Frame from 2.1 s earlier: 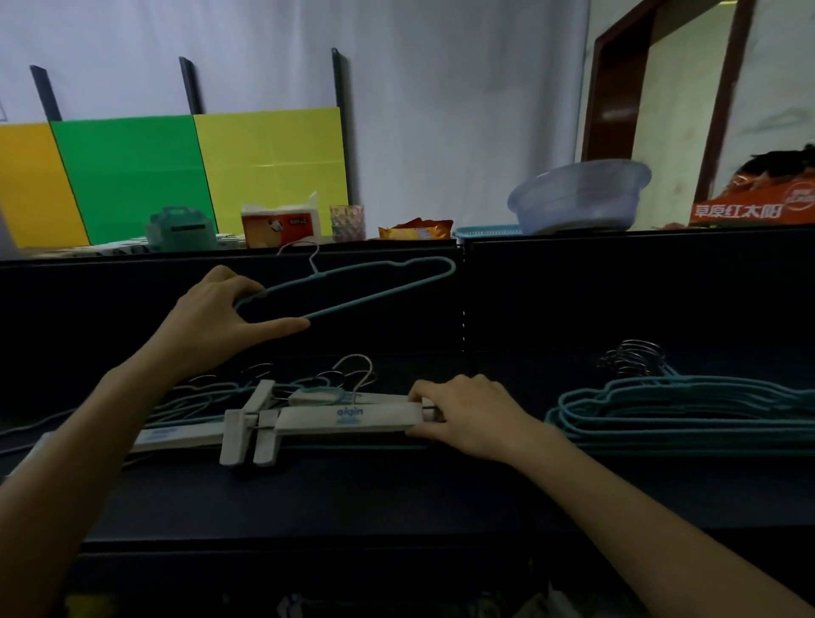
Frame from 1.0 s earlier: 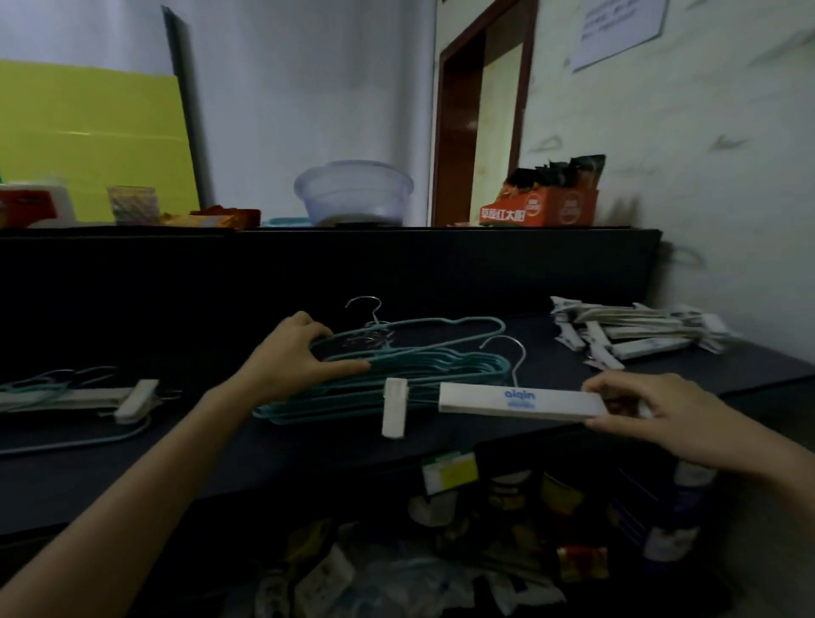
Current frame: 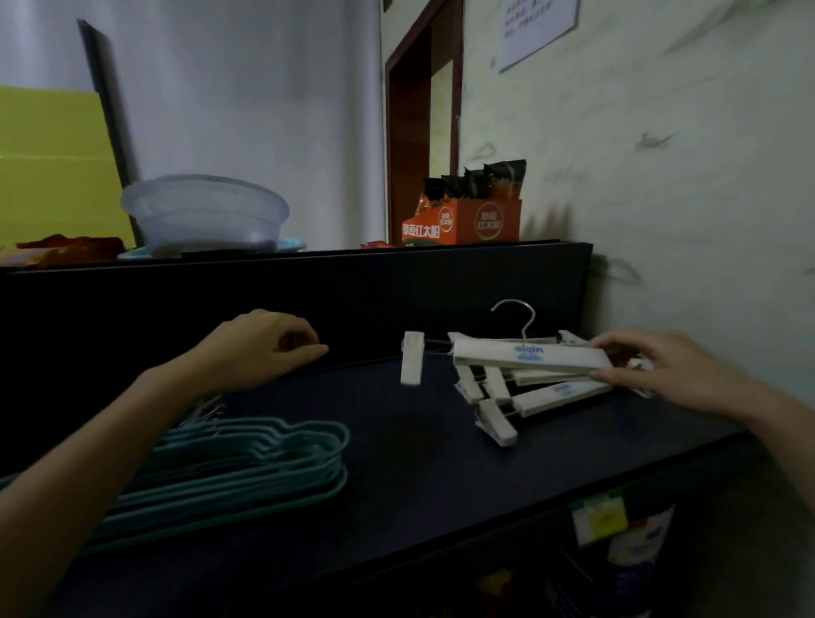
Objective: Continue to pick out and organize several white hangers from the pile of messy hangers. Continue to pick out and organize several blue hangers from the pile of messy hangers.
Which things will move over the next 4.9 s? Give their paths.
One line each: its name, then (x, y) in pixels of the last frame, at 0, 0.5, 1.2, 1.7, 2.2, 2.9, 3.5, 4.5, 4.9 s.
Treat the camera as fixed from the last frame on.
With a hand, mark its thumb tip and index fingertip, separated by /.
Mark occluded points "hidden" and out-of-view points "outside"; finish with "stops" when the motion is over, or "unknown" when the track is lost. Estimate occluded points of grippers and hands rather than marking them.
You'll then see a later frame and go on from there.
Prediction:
white clip hanger: (530, 356) (533, 331) hidden hidden hidden hidden hidden hidden hidden
left hand: (328, 345)/(324, 343) (414, 329)/(404, 330) (307, 384)/(283, 378) outside unknown
right hand: (578, 377)/(581, 352) (578, 334)/(568, 326) (459, 333)/(441, 320) (99, 541)/(81, 516) outside outside outside outside outside

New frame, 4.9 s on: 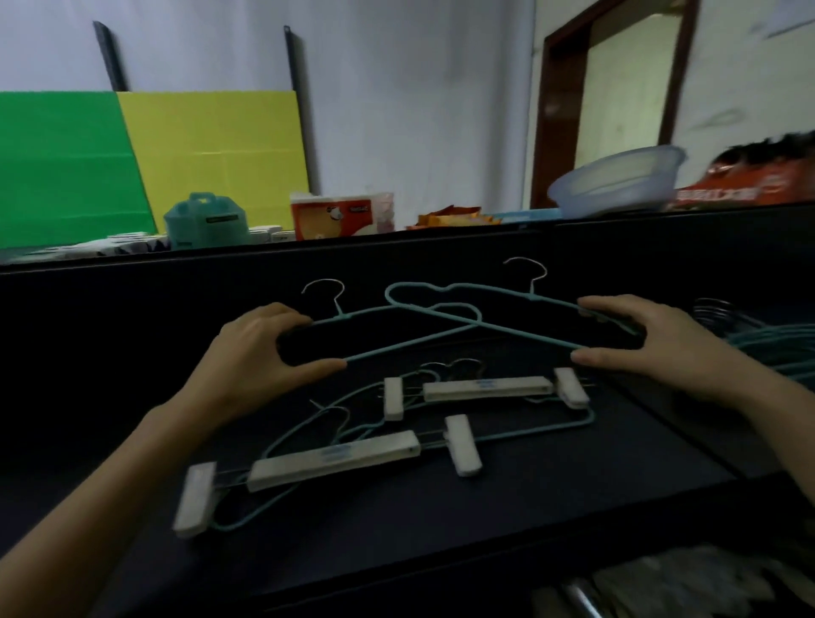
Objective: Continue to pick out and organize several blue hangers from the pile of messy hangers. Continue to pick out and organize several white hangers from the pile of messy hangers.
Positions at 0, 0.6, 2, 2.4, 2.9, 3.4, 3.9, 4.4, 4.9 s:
teal wire hanger: (354, 335) (708, 377) hidden hidden hidden hidden hidden hidden hidden
teal wire hanger: (522, 316) outside outside outside hidden hidden hidden hidden hidden
white clip hanger: (335, 459) (335, 459) (335, 459) (335, 459) (335, 459) (335, 459) (344, 459) (342, 458) (348, 405)
white clip hanger: (486, 387) (486, 387) (486, 387) (486, 387) (486, 387) (486, 387) (488, 387) (496, 359) (556, 347)
left hand: (349, 363)/(315, 319) (783, 412)/(634, 355) (707, 318)/(684, 318) (688, 346)/(670, 341) (645, 459)/(616, 452) (457, 569)/(438, 564) (375, 471)/(357, 450) (377, 464)/(340, 437) (381, 421)/(351, 385)
right hand: (583, 360)/(564, 295) outside outside outside/(797, 306) (789, 362)/(743, 351) (603, 408)/(568, 392) (494, 392)/(483, 381) (492, 366)/(491, 357) (554, 358)/(546, 343)

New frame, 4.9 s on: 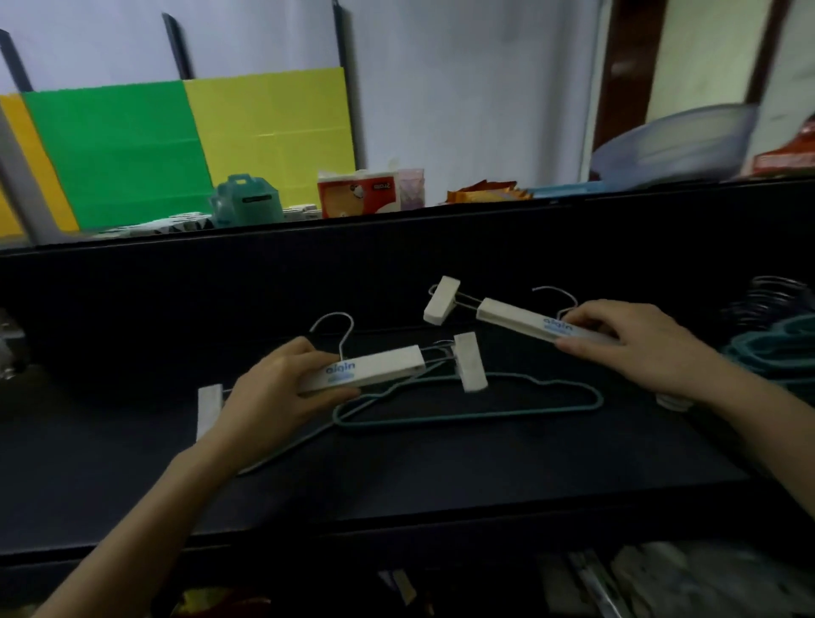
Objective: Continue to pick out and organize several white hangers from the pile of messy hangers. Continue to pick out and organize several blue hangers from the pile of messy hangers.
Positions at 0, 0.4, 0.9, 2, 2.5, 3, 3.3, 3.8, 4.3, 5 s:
white clip hanger: (341, 373) (561, 332) outside outside outside outside outside stops
white clip hanger: (555, 329) outside outside outside outside outside outside outside stops
left hand: (359, 389)/(350, 356) (622, 353)/(578, 311) outside outside outside outside outside outside outside (661, 593)/(610, 578)
right hand: (552, 339)/(550, 324) outside outside outside outside outside outside outside outside (683, 440)/(632, 400)

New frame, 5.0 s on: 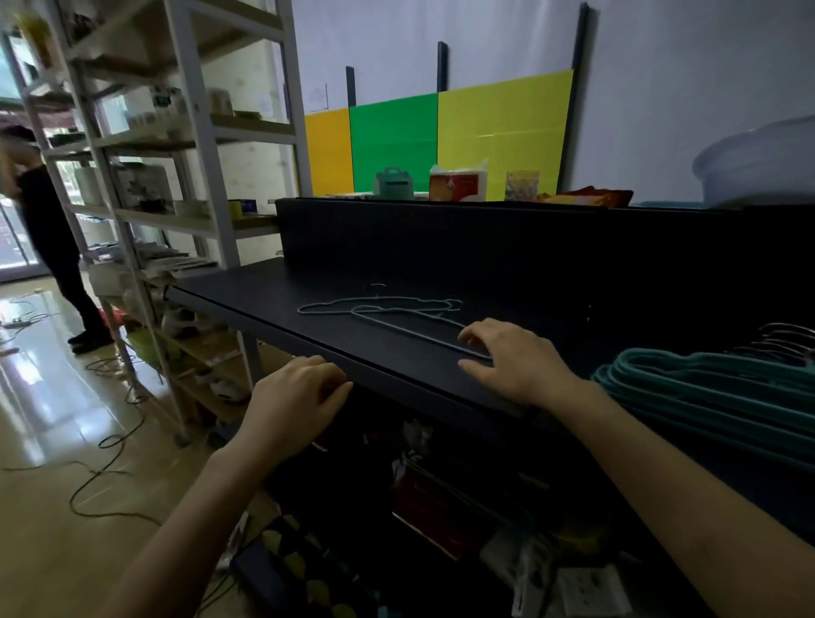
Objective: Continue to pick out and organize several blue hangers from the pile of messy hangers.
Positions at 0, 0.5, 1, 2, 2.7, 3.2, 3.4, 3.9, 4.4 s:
teal wire hanger: (378, 306) (378, 306) (381, 305) (388, 285) (669, 344) outside (803, 397) hidden hidden
teal wire hanger: (427, 329) (427, 329) (416, 318) (442, 285) outside outside outside (799, 385) hidden
stack of teal hangers: (726, 401) (726, 401) (726, 401) (726, 401) (726, 401) (726, 401) (726, 401) (726, 401) (782, 423)
left hand: (353, 376)/(350, 371) (332, 316)/(329, 298) (354, 305)/(355, 289) (354, 288)/(373, 267) (625, 353)/(644, 300) outside/(803, 343) (797, 393)/(762, 342) (640, 316)/(629, 340) (646, 379)/(605, 372)
right hand: (453, 352)/(453, 328) (418, 320)/(438, 299) (412, 327)/(444, 305) (428, 298)/(476, 287) outside outside outside outside outside

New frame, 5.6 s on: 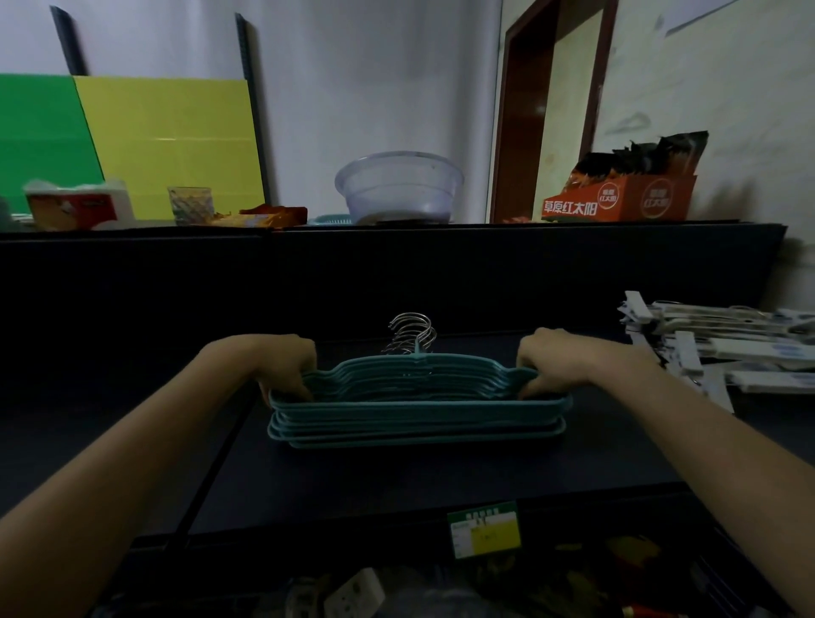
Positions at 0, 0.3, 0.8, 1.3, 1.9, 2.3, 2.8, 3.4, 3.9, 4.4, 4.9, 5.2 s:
left hand: (315, 399)/(297, 400) (316, 396)/(319, 376) (314, 401)/(317, 381) (343, 384)/(327, 409) (261, 339)/(333, 369) (329, 345)/(352, 391) (323, 393)/(322, 390) (326, 391)/(326, 375) (328, 398)/(310, 400) (335, 338)/(342, 392) (277, 334)/(344, 371) (298, 353)/(334, 372)
right hand: (514, 396)/(522, 389) (521, 387)/(526, 384) (521, 399)/(521, 381) (508, 391)/(519, 393) (578, 343)/(520, 366) (526, 363)/(507, 380) (536, 391)/(537, 379) (518, 403)/(525, 382) (516, 402)/(527, 398) (528, 371)/(514, 389) (573, 348)/(521, 366) (565, 356)/(514, 374)

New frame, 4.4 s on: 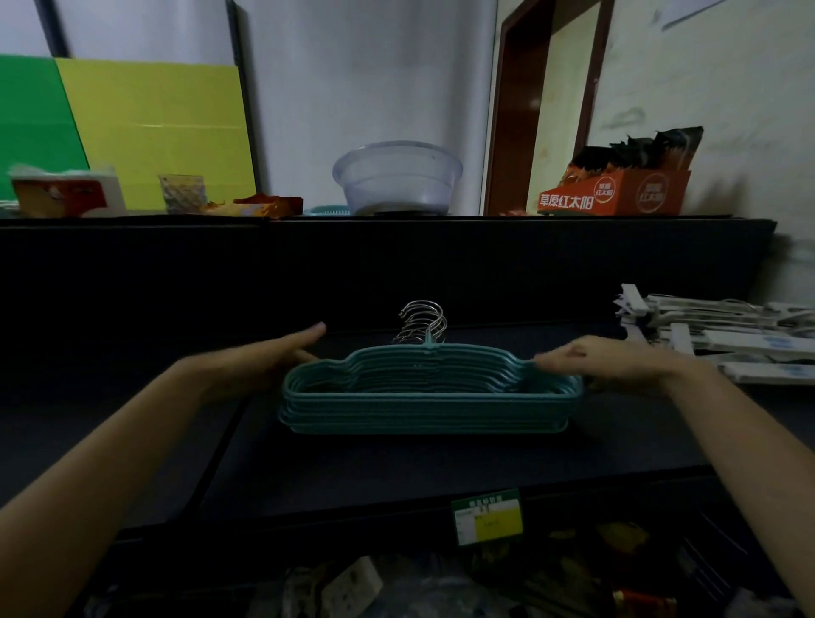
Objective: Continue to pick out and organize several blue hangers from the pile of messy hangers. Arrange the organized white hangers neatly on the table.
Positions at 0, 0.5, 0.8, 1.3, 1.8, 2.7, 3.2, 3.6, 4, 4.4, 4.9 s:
white clip hanger: hidden hidden hidden hidden hidden (721, 303) (715, 301) (737, 300) (785, 296) (782, 298) (776, 278)
stack of teal hangers: (430, 390) (434, 391) (430, 390) (380, 375) (377, 381) (374, 390) stops
pile of white clip hangers: (726, 331) (726, 331) (726, 331) (726, 331) (726, 331) (726, 331) (731, 330) (762, 330) (813, 323) outside outside
left hand: (337, 328)/(344, 383) (278, 324)/(345, 361) (299, 343)/(336, 362) (282, 350)/(317, 353) (293, 309)/(307, 308) (671, 292)/(656, 280) (641, 285)/(651, 303) (678, 298)/(685, 311) (719, 296)/(705, 307) (706, 300)/(670, 308) (808, 302)/(793, 289)
right hand: (532, 361)/(515, 379) (574, 339)/(521, 356) (565, 346)/(515, 365) (515, 329)/(484, 352) (519, 332)/(500, 348) (762, 280)/(740, 282) (717, 298)/(692, 302) (738, 299)/(710, 306) (794, 283)/(750, 306) outside/(782, 305) (812, 280)/(779, 269)

